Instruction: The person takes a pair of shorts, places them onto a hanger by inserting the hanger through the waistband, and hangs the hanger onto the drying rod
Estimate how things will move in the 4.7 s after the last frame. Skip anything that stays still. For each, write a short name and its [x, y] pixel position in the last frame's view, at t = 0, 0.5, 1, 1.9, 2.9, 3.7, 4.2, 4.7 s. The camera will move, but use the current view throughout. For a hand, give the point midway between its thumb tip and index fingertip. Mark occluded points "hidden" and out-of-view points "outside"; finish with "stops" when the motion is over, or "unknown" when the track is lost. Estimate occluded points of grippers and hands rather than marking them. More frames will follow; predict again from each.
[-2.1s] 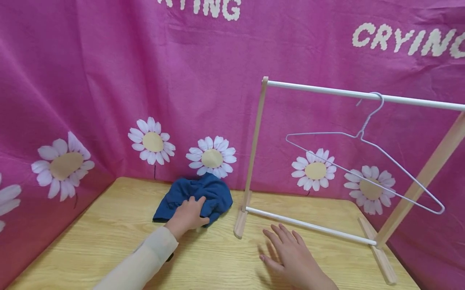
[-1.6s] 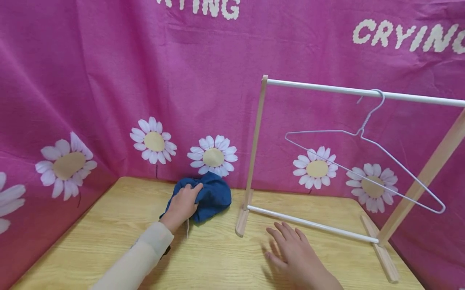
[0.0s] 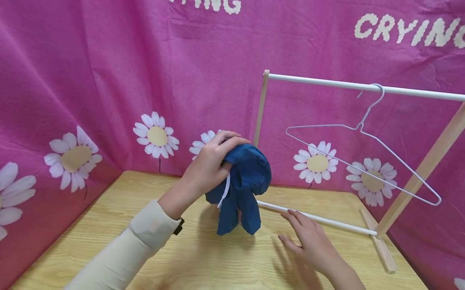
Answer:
blue drawstring shorts: [240, 185] [244, 210] [243, 230] [238, 231] [241, 228] [241, 231] [251, 229] [252, 228]
left hand: [244, 151] [252, 168] [245, 199] [244, 199] [246, 194] [246, 206] [230, 214] [220, 209]
right hand: [280, 221] [282, 222] [272, 224] [250, 225] [279, 207] [270, 218] [286, 208] [296, 204]

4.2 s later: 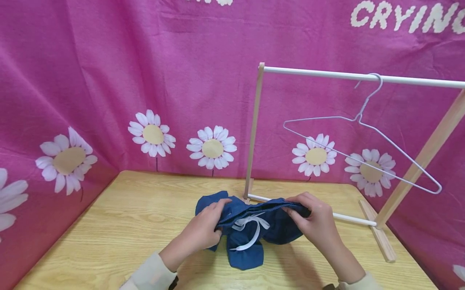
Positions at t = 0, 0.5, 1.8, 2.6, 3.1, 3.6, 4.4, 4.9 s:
blue drawstring shorts: [251, 226] [251, 224] [262, 203] [257, 231] [255, 232] [253, 237] stops
left hand: [229, 211] [219, 206] [220, 157] [223, 200] [216, 202] [223, 199] [223, 206] [223, 201]
right hand: [285, 203] [296, 198] [312, 156] [294, 207] [291, 210] [291, 216] [294, 217] [294, 220]

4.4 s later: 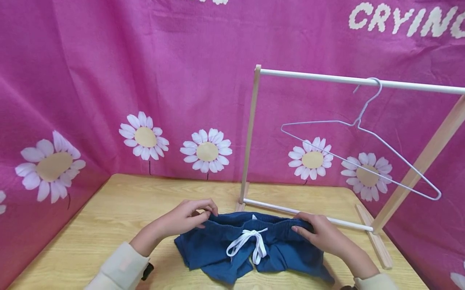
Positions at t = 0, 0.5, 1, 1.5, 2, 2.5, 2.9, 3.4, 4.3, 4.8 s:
blue drawstring shorts: [252, 246] [250, 245] [251, 239] [254, 244] [251, 249] [255, 242] [255, 237] [249, 241] [256, 229] [260, 227]
left hand: [218, 212] [218, 207] [215, 201] [216, 208] [217, 213] [213, 197] [221, 190] [246, 190] [264, 208] [260, 210]
right hand: [291, 223] [291, 226] [297, 214] [298, 218] [291, 244] [301, 203] [302, 186] [264, 193] [260, 179] [257, 181]

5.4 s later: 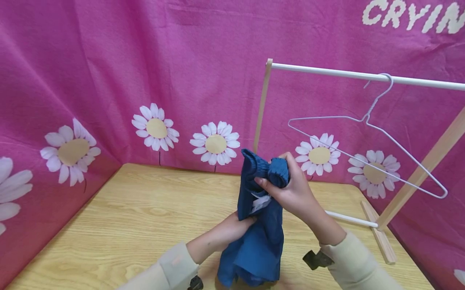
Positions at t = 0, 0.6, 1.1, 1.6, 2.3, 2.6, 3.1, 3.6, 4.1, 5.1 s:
blue drawstring shorts: [259, 224] [257, 240] [257, 243] [255, 243] [248, 239] [246, 239] [247, 241] [247, 244] [247, 244] [248, 239]
left hand: [258, 209] [251, 214] [251, 193] [229, 188] [210, 184] [208, 187] [216, 191] [218, 191] [223, 197] [222, 192]
right hand: [267, 174] [258, 193] [262, 197] [277, 195] [299, 197] [299, 201] [298, 203] [298, 204] [300, 212] [301, 201]

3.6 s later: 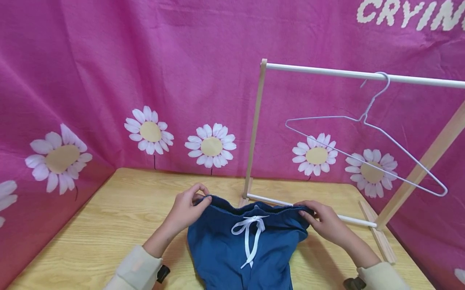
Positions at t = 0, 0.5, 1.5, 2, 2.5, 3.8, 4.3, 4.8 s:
left hand: [214, 195] [219, 200] [219, 196] [219, 198] [221, 195] [226, 202] stops
right hand: [297, 206] [298, 214] [300, 203] [301, 203] [301, 206] [359, 135] [360, 121] [357, 119]

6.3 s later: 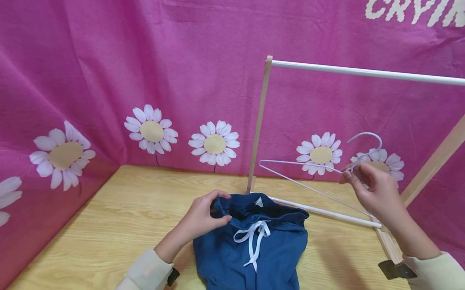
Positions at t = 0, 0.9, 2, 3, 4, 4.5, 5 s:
pale wire hanger: [347, 185] [309, 212] [312, 201] [303, 210] [306, 209] [298, 211] [283, 213]
right hand: [345, 176] [310, 204] [312, 194] [303, 204] [306, 202] [297, 206] [283, 206]

